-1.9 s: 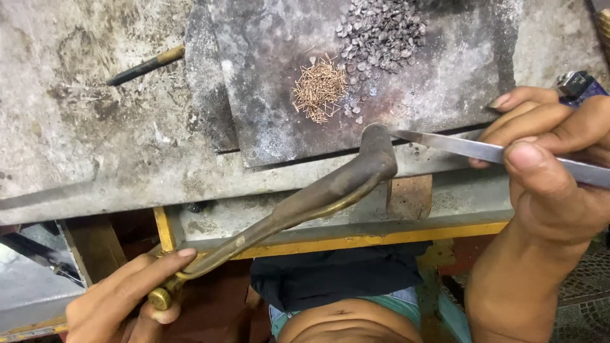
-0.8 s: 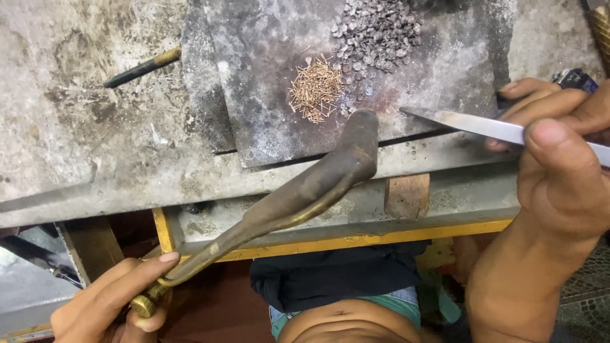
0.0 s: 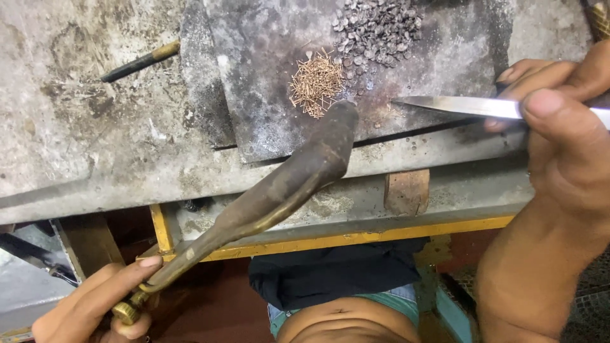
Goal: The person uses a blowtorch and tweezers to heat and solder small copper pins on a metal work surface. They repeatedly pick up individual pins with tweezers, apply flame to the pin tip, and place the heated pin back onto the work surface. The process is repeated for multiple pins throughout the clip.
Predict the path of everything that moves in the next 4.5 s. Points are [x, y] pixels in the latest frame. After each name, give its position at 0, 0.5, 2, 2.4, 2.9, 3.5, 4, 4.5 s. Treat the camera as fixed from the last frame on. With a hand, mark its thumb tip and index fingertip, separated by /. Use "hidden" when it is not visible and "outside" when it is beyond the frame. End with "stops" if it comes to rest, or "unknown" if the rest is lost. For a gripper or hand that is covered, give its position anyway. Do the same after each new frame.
brass blowtorch: [250, 210] [250, 209] [295, 206] [297, 207] [189, 197] [169, 195] [198, 191] [179, 189]
steel tweezers: [510, 109] [489, 50] [508, 145] [505, 145] [497, 178] [377, 239] [544, 133] [546, 131]
left hand: [136, 298]/[159, 257] [121, 295]/[149, 259] [170, 293]/[184, 251] [172, 290]/[186, 250] [100, 321]/[106, 273] [73, 315]/[87, 280] [111, 318]/[118, 263] [120, 320]/[133, 258]
right hand: [536, 97]/[544, 107] [494, 44]/[489, 69] [514, 156]/[528, 143] [508, 155]/[522, 142] [498, 201]/[519, 169] [321, 215]/[356, 230] [531, 144]/[566, 128] [557, 115]/[579, 136]

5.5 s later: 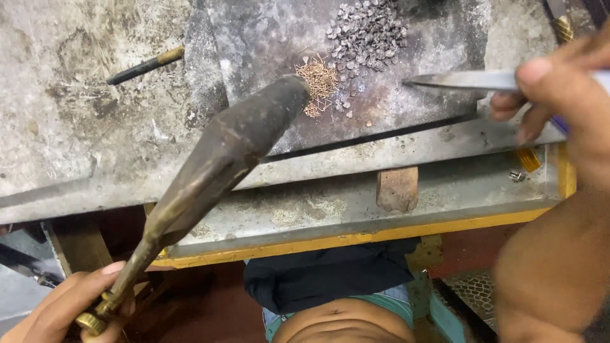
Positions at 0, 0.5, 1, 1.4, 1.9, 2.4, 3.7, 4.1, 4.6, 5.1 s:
brass blowtorch: [189, 191] [214, 201] [292, 212] [297, 208] [300, 209] [300, 207] [296, 211] stops
steel tweezers: [515, 81] [492, 39] [491, 144] [489, 144] [488, 146] [485, 142] [484, 143] stops
left hand: [104, 306]/[120, 251] [118, 315]/[133, 264] [150, 280]/[180, 259] [163, 273]/[189, 250] [165, 275]/[192, 251] [158, 271]/[191, 248] [169, 277]/[189, 253] [174, 275]/[191, 249] stops
right hand: [528, 49]/[528, 100] [484, 30]/[485, 45] [485, 148]/[513, 139] [490, 152]/[505, 142] [491, 153]/[507, 141] [495, 147]/[506, 136] [496, 145]/[489, 153] [495, 148]/[492, 154] [491, 145]/[481, 149] [491, 148]/[477, 149]

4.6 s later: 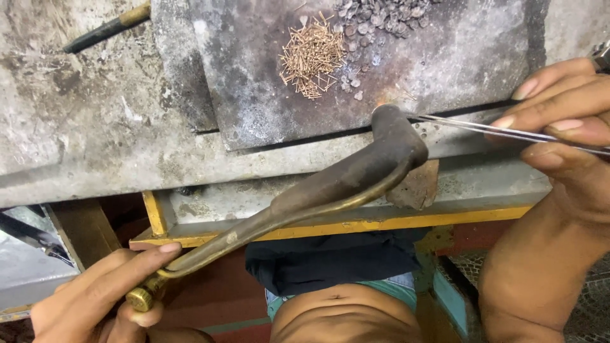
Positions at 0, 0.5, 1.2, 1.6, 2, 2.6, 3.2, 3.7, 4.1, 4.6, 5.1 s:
brass blowtorch: [291, 203] [291, 204] [271, 212] [250, 210] [233, 194] [202, 169] [208, 171] [211, 176] [219, 180] [266, 200] [280, 193]
steel tweezers: [526, 135] [525, 138] [526, 136] [529, 137] [535, 128] outside [540, 128] [544, 138] [546, 137] [546, 136] [543, 141]
left hand: [144, 282]/[170, 247] [149, 280]/[172, 249] [133, 293]/[162, 250] [124, 298]/[147, 251] [117, 302]/[130, 249] [107, 302]/[117, 244] [112, 292]/[121, 246] [100, 283]/[114, 247] [106, 285]/[126, 246] [121, 284]/[152, 255] [140, 290]/[161, 245]
right hand: [535, 136]/[521, 139] [535, 139]/[514, 139] [542, 142]/[538, 137] [539, 143]/[552, 132] [548, 139]/[578, 120] outside [477, 115]/[526, 108] [498, 144]/[546, 133] [504, 144]/[546, 129] [506, 142]/[551, 123] [500, 146]/[550, 128]

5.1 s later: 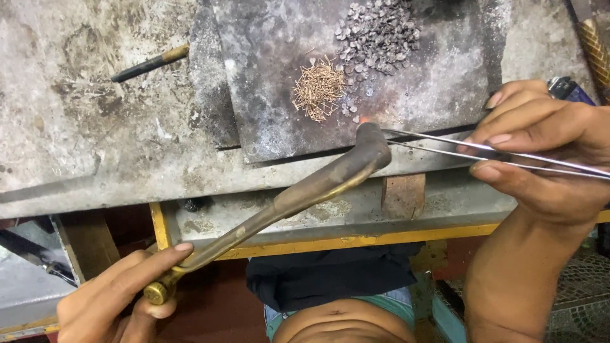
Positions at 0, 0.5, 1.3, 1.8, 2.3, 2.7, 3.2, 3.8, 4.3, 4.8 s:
brass blowtorch: [289, 202] [291, 204] [236, 195] [239, 199] [242, 200] [283, 212] [294, 206] [293, 210] [289, 215] [291, 210]
steel tweezers: [503, 157] [506, 157] [518, 112] [444, 53] [519, 101] [497, 149] [498, 146] [495, 148] stops
left hand: [168, 283]/[184, 246] [169, 279]/[188, 250] [130, 294]/[146, 251] [117, 295]/[146, 260] [121, 294]/[144, 258] [157, 282]/[179, 258] [177, 280]/[190, 250] [169, 279]/[188, 250] [159, 282]/[181, 255] [171, 286]/[187, 251]
right hand: [471, 162]/[507, 147] [482, 164]/[514, 145] [518, 104]/[508, 118] [438, 28]/[451, 53] [535, 94]/[515, 96] [489, 157]/[523, 145] [495, 153]/[518, 143] [493, 158]/[510, 145] stops

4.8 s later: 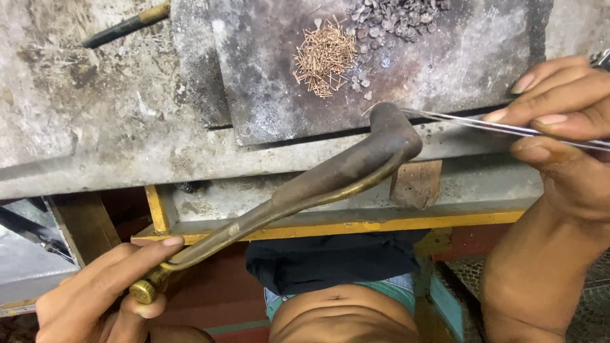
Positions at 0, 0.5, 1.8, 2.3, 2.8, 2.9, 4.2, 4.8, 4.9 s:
brass blowtorch: [291, 197] [291, 196] [278, 201] [256, 199] [223, 172] [215, 174] [245, 186] [288, 193] [289, 194]
steel tweezers: [524, 131] [524, 132] [524, 136] [526, 134] outside outside [527, 142] [536, 145] [535, 146]
small gray metal disc: [365, 83] [365, 83] [365, 83] [365, 83] [365, 83] [365, 83] [372, 100] hidden hidden
left hand: [155, 281]/[175, 240] [152, 263]/[179, 238] [138, 270]/[167, 241] [128, 275]/[150, 237] [115, 279]/[131, 239] [114, 286]/[130, 239] [124, 280]/[142, 242] [149, 275]/[170, 242] [149, 281]/[170, 241]
right hand: [522, 139]/[544, 126] [526, 139]/[544, 130] [523, 143]/[544, 130] [525, 142]/[547, 133] outside outside [486, 142]/[528, 137] [505, 149]/[550, 135] [505, 152]/[550, 137]

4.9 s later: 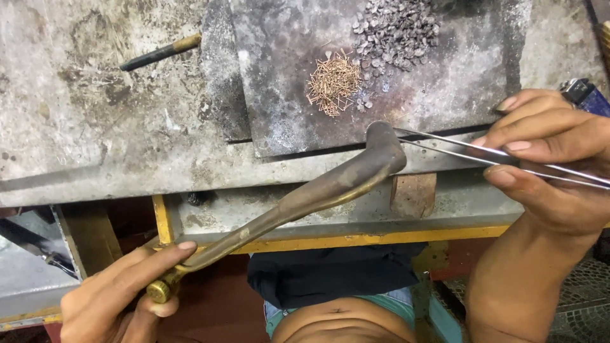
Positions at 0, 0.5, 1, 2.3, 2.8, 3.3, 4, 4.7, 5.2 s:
brass blowtorch: [297, 203] [301, 202] [301, 201] [222, 188] [264, 210] [281, 207] [296, 207] [298, 214] [297, 213]
steel tweezers: [513, 161] [513, 160] [516, 159] [528, 90] [511, 147] [509, 148] [502, 156] stops
left hand: [172, 280]/[188, 245] [177, 287]/[189, 245] [177, 286]/[189, 245] [111, 282]/[132, 252] [142, 280]/[165, 255] [159, 279]/[181, 252] [177, 279]/[192, 251] [163, 277]/[190, 253] [172, 283]/[191, 254]
right hand: [488, 167]/[524, 153] [487, 161]/[521, 152] [492, 166]/[522, 148] [543, 55]/[478, 89] [496, 146]/[533, 141] [496, 151]/[536, 145] [495, 160]/[521, 154] [500, 166]/[515, 155] [499, 163]/[516, 157]

